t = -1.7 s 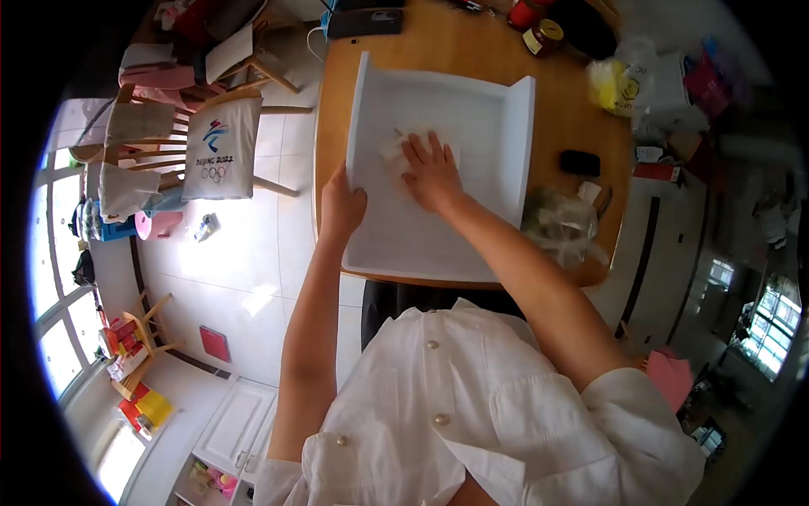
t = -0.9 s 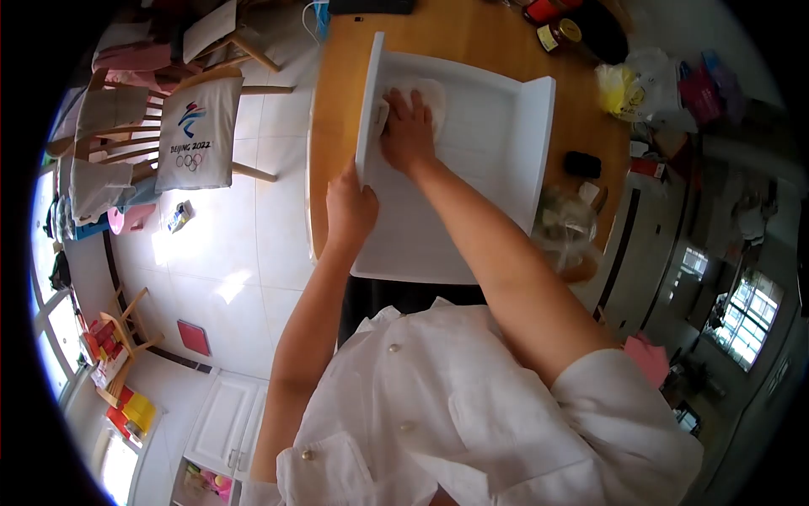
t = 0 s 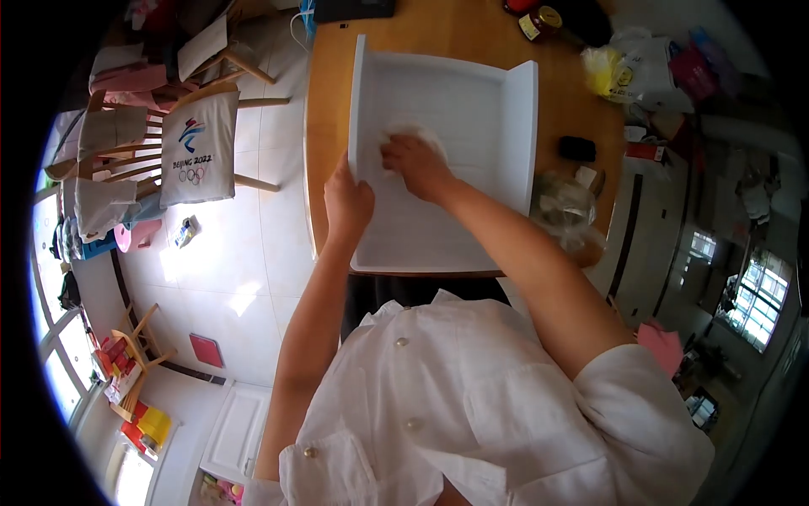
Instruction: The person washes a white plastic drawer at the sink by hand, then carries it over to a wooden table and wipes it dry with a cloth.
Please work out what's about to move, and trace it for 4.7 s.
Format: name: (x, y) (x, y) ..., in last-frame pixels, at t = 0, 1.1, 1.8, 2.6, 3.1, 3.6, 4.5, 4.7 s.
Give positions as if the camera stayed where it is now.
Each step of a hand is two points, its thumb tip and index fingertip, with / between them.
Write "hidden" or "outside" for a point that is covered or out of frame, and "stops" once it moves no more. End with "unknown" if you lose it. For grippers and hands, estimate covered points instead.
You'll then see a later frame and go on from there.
white cloth: (411, 144) (446, 143) (486, 150) (431, 191) (423, 181) (440, 160) (532, 76) (533, 47)
right hand: (405, 166)/(385, 161) (426, 152)/(448, 125) (465, 147)/(483, 123) (430, 209)/(406, 208) (418, 201)/(396, 196) (437, 172)/(423, 159) (529, 100)/(525, 71) (540, 58)/(532, 33)

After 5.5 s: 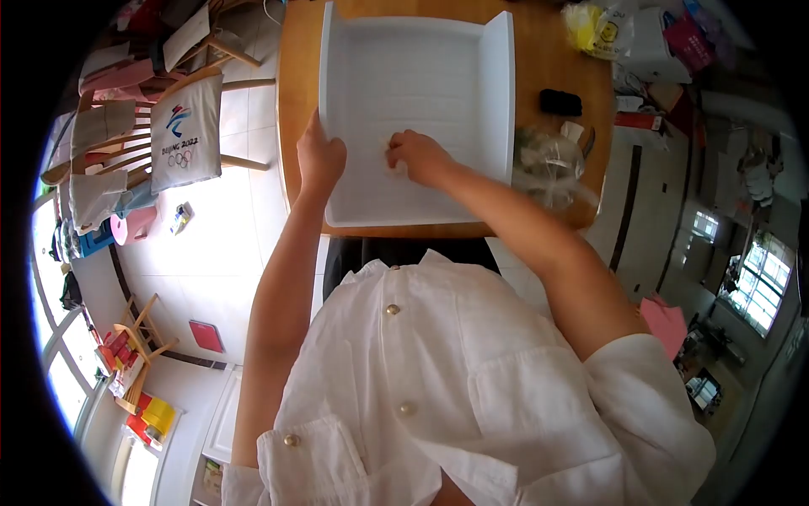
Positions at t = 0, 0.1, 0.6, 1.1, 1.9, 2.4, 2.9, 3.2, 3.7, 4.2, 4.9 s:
white cloth: (399, 158) (425, 162) (444, 118) (427, 128) (405, 168) (381, 181) (360, 70) (406, 12) (386, 8) (380, 40) (474, 44)
right hand: (409, 166)/(395, 165) (430, 171)/(421, 172) (444, 106)/(435, 98) (438, 151)/(435, 124) (420, 172)/(420, 163) (387, 184)/(378, 177) (368, 86)/(356, 77) (422, 34)/(417, 17) (394, 21)/(397, 8) (404, 54)/(386, 40) (470, 67)/(475, 64)

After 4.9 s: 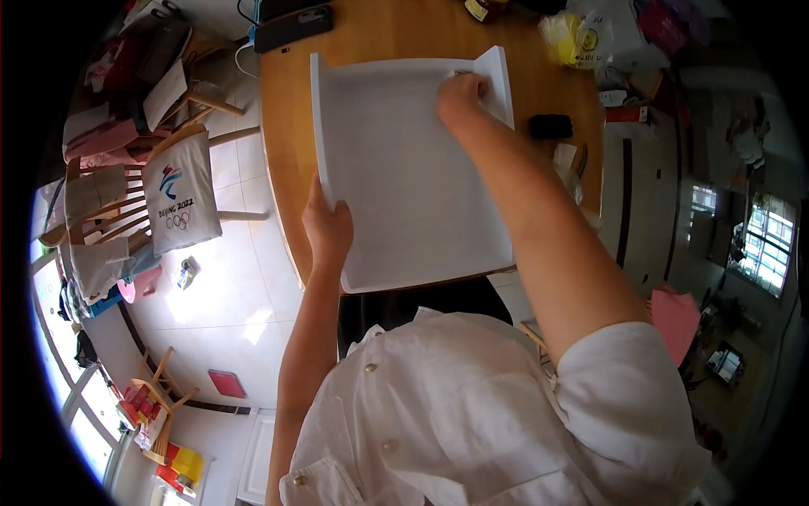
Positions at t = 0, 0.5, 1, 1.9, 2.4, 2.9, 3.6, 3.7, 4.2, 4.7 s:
white cloth: (458, 80) (436, 155) (459, 85) (450, 116) (447, 112) (433, 115) (383, 140) (367, 166) (351, 109) (293, 100)
right hand: (456, 106)/(461, 101) (430, 149)/(436, 137) (451, 95)/(459, 92) (456, 105)/(451, 95) (467, 96)/(471, 87) (437, 108)/(442, 104) (382, 143)/(376, 125) (380, 174)/(364, 162) (353, 117)/(351, 115) (314, 97)/(294, 98)

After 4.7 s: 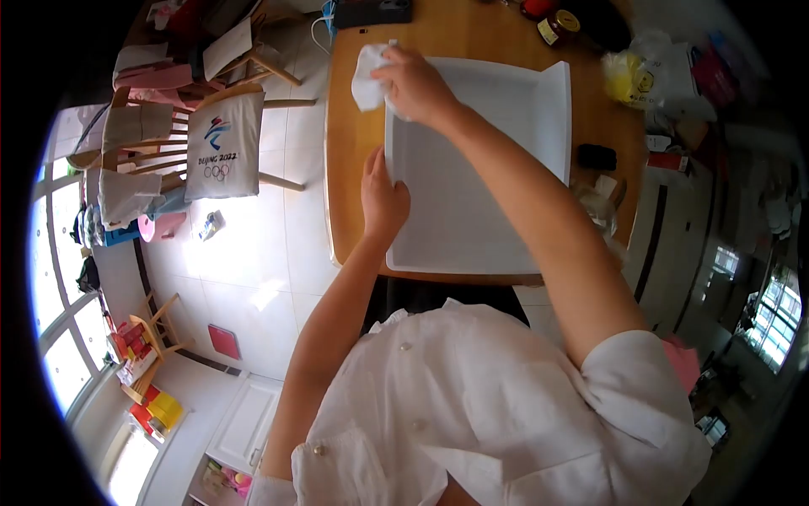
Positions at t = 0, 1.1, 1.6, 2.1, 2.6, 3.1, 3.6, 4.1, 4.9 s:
white plastic drawer: (475, 168) (476, 170) (477, 169) (478, 170) (418, 165) (402, 158) (488, 101) (562, 124) (571, 146)
white cloth: (372, 77) (444, 241) (449, 232) (539, 87) (546, 134) (483, 201) (484, 198) (547, 80) (516, 115)
left hand: (391, 183)/(387, 148) (417, 260)/(402, 228) (412, 260)/(401, 225) (464, 259)/(469, 258) (382, 280)/(372, 257) (392, 278)/(426, 82) (487, 182)/(560, 90) (524, 196)/(600, 141) (559, 226)/(614, 181)
right hand: (393, 80)/(373, 75) (456, 243)/(449, 243) (457, 224)/(447, 227) (544, 89)/(541, 73) (548, 142)/(550, 123) (482, 207)/(484, 193) (484, 197)/(480, 184) (527, 84)/(545, 65) (501, 138)/(503, 123)

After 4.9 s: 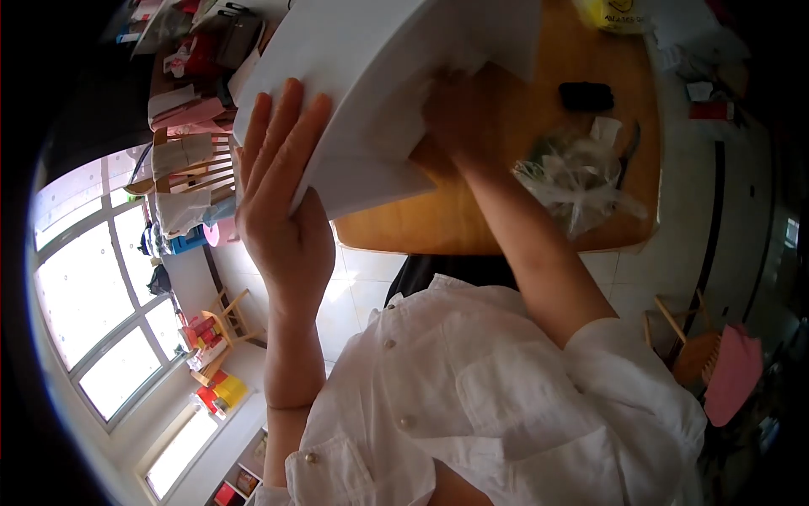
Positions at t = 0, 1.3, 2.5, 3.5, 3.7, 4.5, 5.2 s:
white plastic drawer: (373, 86) (374, 109) (354, 117) (356, 100) stops
white cloth: (449, 73) (471, 116) (440, 112) hidden (188, 50) outside outside
left hand: (292, 171)/(325, 105) (313, 208)/(348, 134) (303, 212)/(328, 137) (338, 289)/(195, 205) (330, 298)/(201, 196) (333, 237)/(221, 177) (332, 240)/(225, 173)
right hand: (439, 100)/(438, 85) (418, 122)/(423, 115) (400, 141)/(392, 121) unknown

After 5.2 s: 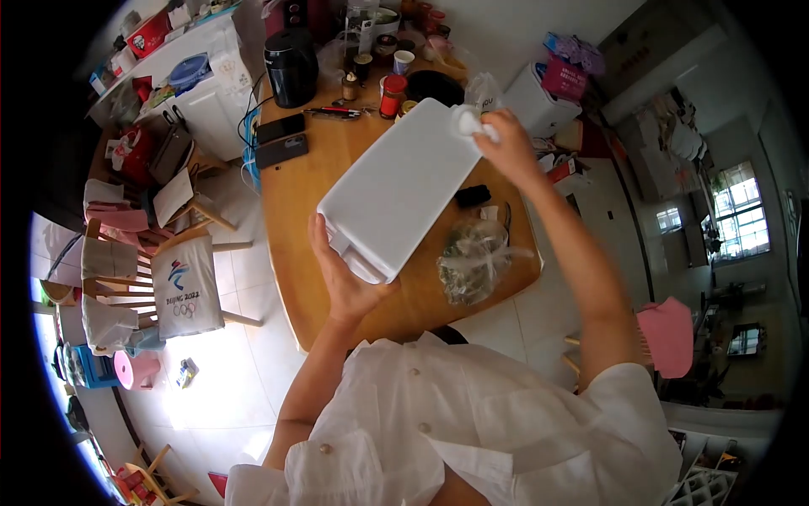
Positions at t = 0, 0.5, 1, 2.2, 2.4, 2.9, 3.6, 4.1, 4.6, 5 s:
white plastic drawer: (398, 190) (402, 181) (406, 192) (404, 217) (404, 211) (405, 225) (412, 224) (402, 213) (390, 208) (399, 214)
white cloth: (470, 123) (385, 229) (493, 127) (370, 205) (333, 187) (327, 252) (330, 269) (336, 277) (372, 247) (347, 279)
left hand: (394, 269)/(319, 213) (396, 264)/(318, 212) (392, 273)/(320, 214) (369, 207)/(358, 166) (323, 198)/(324, 183) (335, 254)/(339, 249) (344, 282)/(338, 272) (355, 283)/(356, 281) (385, 283)/(370, 269) (363, 285)/(362, 284)
right hand: (477, 139)/(479, 126) (406, 277)/(398, 258) (501, 126)/(501, 112) (418, 169)/(412, 143) (412, 170)/(407, 144) (407, 179)/(402, 149) (411, 182)/(406, 150) (410, 186)/(408, 151) stops

